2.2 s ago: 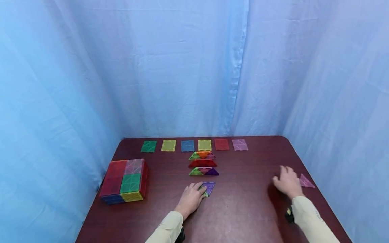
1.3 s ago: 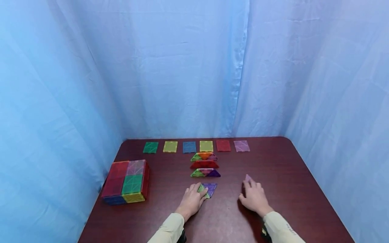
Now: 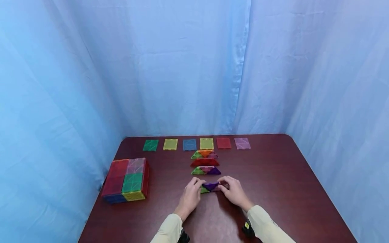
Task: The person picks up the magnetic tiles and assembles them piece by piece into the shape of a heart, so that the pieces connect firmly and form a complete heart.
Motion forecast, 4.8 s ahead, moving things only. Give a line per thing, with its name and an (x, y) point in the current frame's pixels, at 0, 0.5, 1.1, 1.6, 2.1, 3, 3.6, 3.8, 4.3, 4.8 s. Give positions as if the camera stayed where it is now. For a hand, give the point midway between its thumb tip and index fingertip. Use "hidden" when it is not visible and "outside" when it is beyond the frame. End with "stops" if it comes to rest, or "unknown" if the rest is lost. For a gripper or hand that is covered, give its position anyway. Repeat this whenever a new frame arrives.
pink triangle tile: (217, 188) (217, 187) (214, 183) (216, 182) (217, 182) (219, 183) (225, 188) (224, 188) stops
pink square tile: (242, 143) (242, 143) (242, 143) (242, 143) (242, 143) (242, 158) (242, 176) (238, 178) (229, 179) (228, 180)
right hand: (220, 184) (222, 183) (220, 179) (224, 177) (242, 152) (246, 158) (246, 175) (240, 175) (230, 177) (227, 178)

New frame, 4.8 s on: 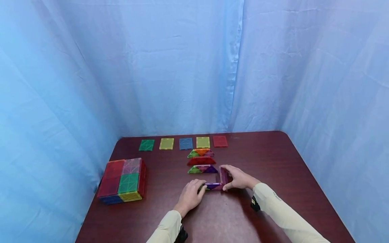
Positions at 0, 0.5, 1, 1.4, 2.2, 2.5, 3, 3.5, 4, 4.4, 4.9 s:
yellow square tile: (167, 144) (167, 144) (167, 144) (167, 144) (167, 144) (167, 144) (167, 144) (168, 147) (172, 167) (173, 170) (194, 170)
left hand: (209, 183) (196, 169) (199, 168) (202, 168) (206, 168) (199, 167) (177, 155) (175, 157) (180, 175) (180, 172) (200, 171)

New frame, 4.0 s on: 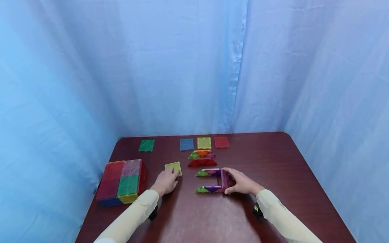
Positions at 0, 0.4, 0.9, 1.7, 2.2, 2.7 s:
pink square tile: (226, 180) (226, 180) (226, 180) (226, 181) (232, 181) (235, 183)
yellow square tile: (173, 169) (174, 172) (196, 171) (213, 179) (220, 181) (223, 181)
left hand: (181, 177) (181, 174) (202, 172) (220, 181) (225, 182) (226, 182)

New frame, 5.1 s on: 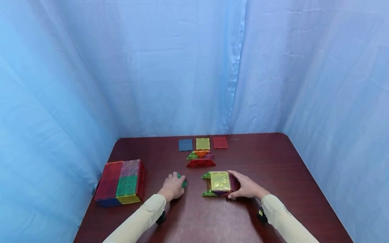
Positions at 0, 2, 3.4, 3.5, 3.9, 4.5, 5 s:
pink triangle tile: (226, 194) hidden (252, 191) (251, 190) (243, 193) (264, 183) (283, 173)
joined green and purple triangle tiles: (215, 193) hidden (243, 174) (242, 174) (236, 176) (239, 174) (271, 161)
green, pink and purple tile trapezoid: (208, 175) hidden (239, 185) (238, 185) hidden hidden hidden
green square tile: (182, 181) (205, 186) hidden hidden hidden hidden hidden
multicolored magnetic tile box: (120, 182) (122, 182) (191, 195) (199, 194) (215, 193) (218, 193) (253, 182)
left hand: (189, 183) (114, 169) (178, 185) (185, 185) (200, 186) (201, 185) (241, 179)
right hand: (230, 182) (210, 185) (247, 167) (247, 168) (240, 170) (247, 174) (267, 169)

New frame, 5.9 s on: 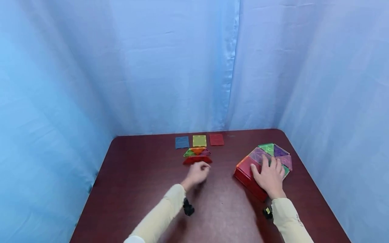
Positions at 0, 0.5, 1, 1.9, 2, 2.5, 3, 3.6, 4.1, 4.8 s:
red tile trapezoid: (198, 160) (198, 160) (195, 160) (203, 178) (203, 178) (203, 178) (199, 184) (196, 186) stops
blue square tile: (182, 142) (182, 142) (182, 142) (168, 178) (167, 180) (172, 180) (182, 177) stops
left hand: (212, 167) (180, 151) (182, 151) (172, 187) (173, 187) (178, 177) (188, 173) (191, 174) stops
right hand: (259, 159) (209, 158) (203, 159) (211, 176) (211, 176) (212, 176) (207, 182) (203, 186) (204, 156) (207, 156)

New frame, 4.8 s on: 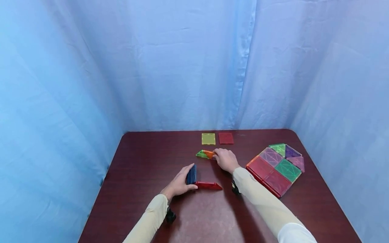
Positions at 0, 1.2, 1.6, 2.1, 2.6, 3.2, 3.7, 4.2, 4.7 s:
green, orange and pink tile trapezoid: (208, 155) (206, 173) stops
yellow square tile: (208, 138) (208, 138) (208, 138) (208, 138) (208, 138) (208, 138) (210, 147) (209, 152) (210, 153)
right hand: (216, 155) (212, 172) (210, 172) (210, 171) (208, 170) (213, 149) (214, 151) (213, 155) (214, 157)

